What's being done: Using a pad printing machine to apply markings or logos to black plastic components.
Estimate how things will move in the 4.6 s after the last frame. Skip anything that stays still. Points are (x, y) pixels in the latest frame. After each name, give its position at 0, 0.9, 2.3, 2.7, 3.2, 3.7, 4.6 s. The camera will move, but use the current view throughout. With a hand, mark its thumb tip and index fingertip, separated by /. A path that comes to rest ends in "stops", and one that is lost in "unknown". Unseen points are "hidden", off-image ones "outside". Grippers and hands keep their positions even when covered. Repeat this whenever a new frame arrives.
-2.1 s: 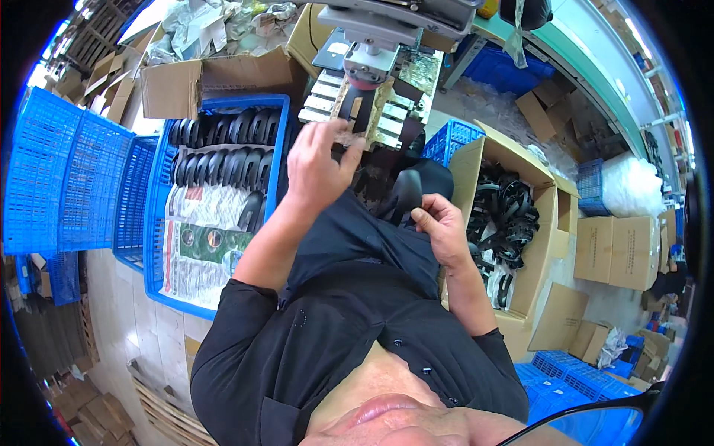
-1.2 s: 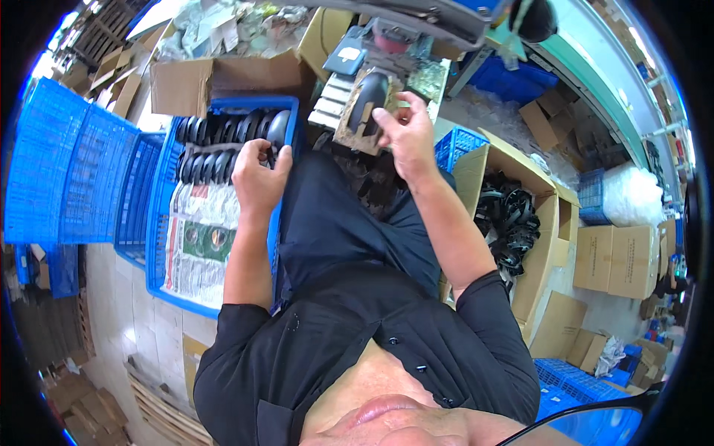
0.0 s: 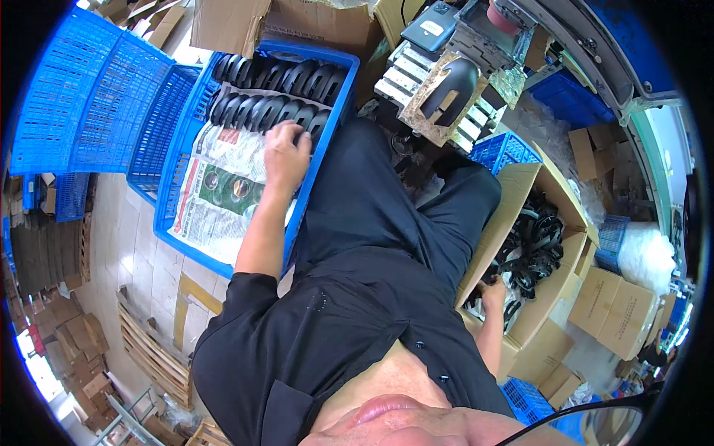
black plastic mouse shell: (452, 90) (452, 90) (429, 80) (328, 107) (247, 109) stops
black plastic mouse shell: hidden (521, 271) (480, 109) (455, 90) stops
left hand: (306, 135)/(299, 129) (426, 207)/(432, 193) (428, 101)/(405, 88) (333, 125)/(315, 119) (253, 115)/(242, 110) (300, 126)/(296, 122) (441, 202)/(445, 198)
right hand: (479, 285)/(493, 275) (529, 281)/(539, 269) (481, 117)/(490, 100) (465, 113)/(481, 100) (511, 254)/(530, 250) (505, 268)/(522, 260) (420, 248)/(441, 211)

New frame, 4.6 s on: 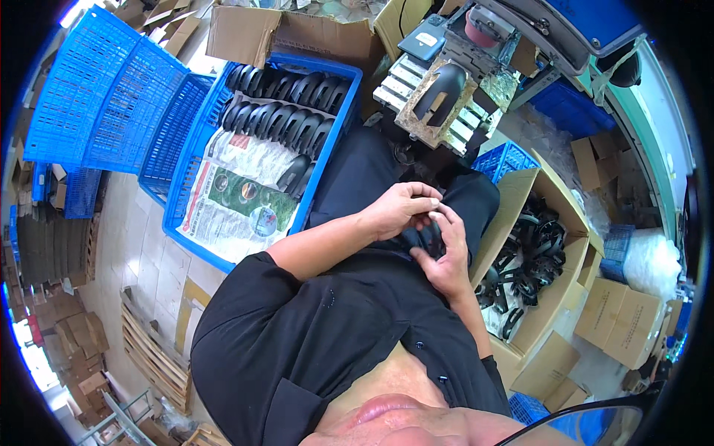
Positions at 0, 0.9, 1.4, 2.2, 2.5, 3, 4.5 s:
black plastic mouse shell: (441, 94) (446, 93) (388, 90) (244, 113) (247, 114) (242, 116) hidden
black plastic mouse shell: (426, 236) (478, 180) (446, 90) (442, 95) stops
left hand: (436, 202)/(440, 199) (449, 108)/(433, 84) (394, 110)/(373, 98) (250, 120)/(241, 117) (255, 118)/(248, 115) (332, 143)/(329, 138) (449, 155)/(442, 141)
right hand: (416, 248)/(434, 210) (482, 193)/(489, 177) (449, 98)/(467, 84) (500, 262)/(516, 253) (498, 262)/(507, 259) (520, 262)/(526, 264) (460, 207)/(459, 200)

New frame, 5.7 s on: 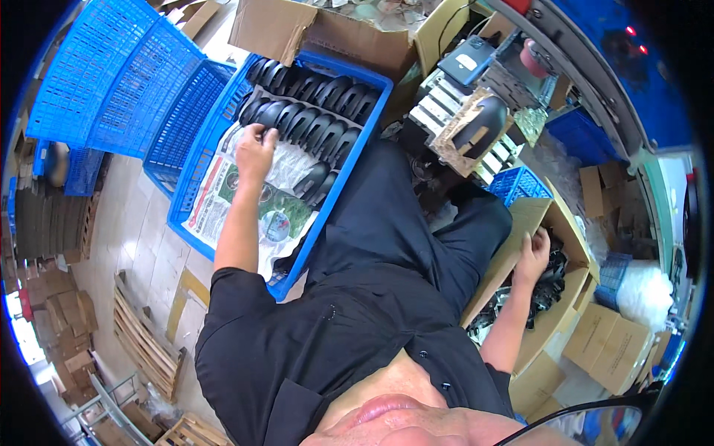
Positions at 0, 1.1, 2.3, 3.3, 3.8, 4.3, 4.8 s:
black plastic mouse shell: (481, 126) (481, 126) (481, 126) (395, 121) (247, 114) (245, 102) (247, 104)
black plastic mouse shell: hidden (541, 274) (467, 235) (479, 120) stops
left hand: (275, 131)/(263, 130) (373, 163)/(369, 158) (462, 155)/(453, 146) (403, 139)/(384, 122) (253, 121)/(241, 117) (245, 105)/(236, 100) (245, 110)/(239, 108)
right hand: (526, 232)/(536, 225) (549, 272)/(550, 270) (477, 239)/(481, 222) (482, 116)/(495, 109) (529, 237)/(541, 232) (505, 270)/(499, 267) (504, 275)/(507, 272)

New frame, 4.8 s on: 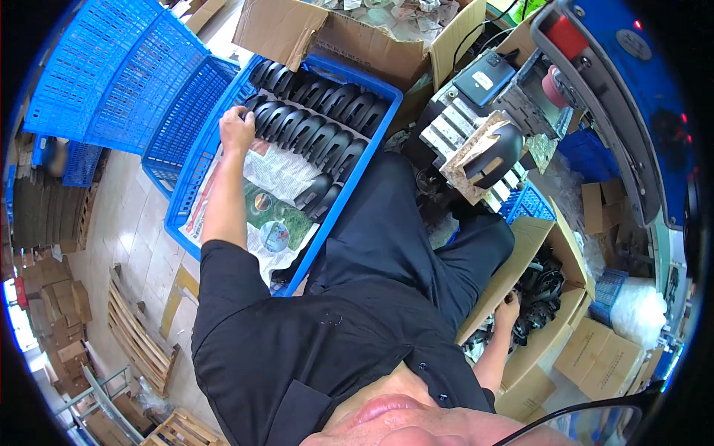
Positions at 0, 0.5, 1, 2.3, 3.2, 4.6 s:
black plastic mouse shell: (494, 155) (494, 155) (494, 155) (418, 148) (252, 99) hidden
black plastic mouse shell: hidden (556, 295) (453, 281) (494, 150) (497, 157) (497, 157)
left hand: (250, 112)/(244, 109) (415, 217)/(416, 201) (453, 251)/(453, 255) (426, 171)/(407, 153) (252, 102)/(242, 98) (422, 239)/(424, 236)
right hand: (501, 294)/(504, 291) (559, 296)/(567, 291) (453, 287)/(465, 269) (486, 154)/(510, 135) (513, 292)/(526, 289) (493, 293)/(501, 292)

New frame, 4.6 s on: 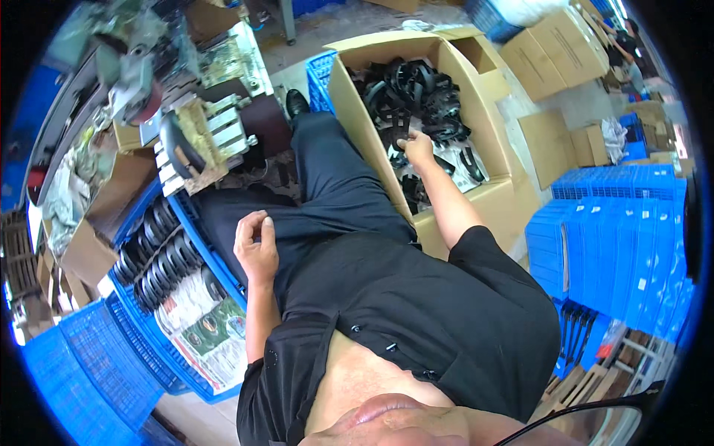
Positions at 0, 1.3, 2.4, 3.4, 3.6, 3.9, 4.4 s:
black plastic mouse shell: (181, 145) (178, 140) (142, 295) (140, 291) hidden hidden hidden
black plastic mouse shell: hidden (253, 122) (186, 144) stops
black plastic mouse shell: hidden hidden hidden hidden (409, 110) (371, 97) (279, 140)
left hand: (266, 220)/(264, 216) (199, 139)/(170, 153) (149, 295)/(143, 303) (143, 292)/(137, 295) (158, 280)/(152, 282) (244, 225)/(235, 219) (207, 165)/(177, 164)
right hand: (396, 144)/(401, 134) (269, 124)/(266, 97) (387, 102)/(390, 90) (430, 134)/(427, 118) (427, 122)/(417, 105) (378, 109)/(369, 97) (295, 150)/(289, 141)

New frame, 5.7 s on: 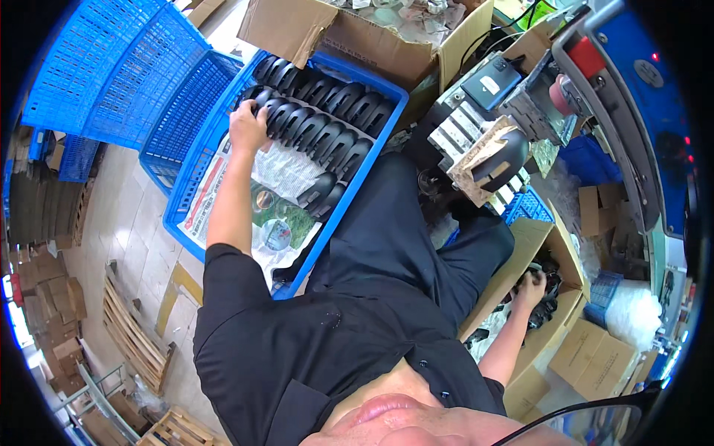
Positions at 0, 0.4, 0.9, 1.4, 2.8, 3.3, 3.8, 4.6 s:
black plastic mouse shell: (501, 159) (501, 159) (501, 159) (501, 159) (457, 129) (322, 126) (248, 90) (253, 87)
black plastic mouse shell: hidden hidden hidden (524, 286) (516, 171) (497, 155) stops
left hand: (265, 108)/(254, 103) (263, 102)/(253, 97) (269, 113)/(261, 107) (383, 191)/(382, 187) (468, 157)/(452, 138) (332, 138)/(317, 134) (253, 97)/(241, 93) (248, 98)/(246, 93)
right hand: (527, 271)/(535, 268) (488, 303)/(502, 302) (485, 303)/(494, 303) (518, 297)/(524, 292) (530, 184)/(531, 169) (505, 164)/(523, 146) (493, 179)/(514, 156) (499, 211)/(528, 196)

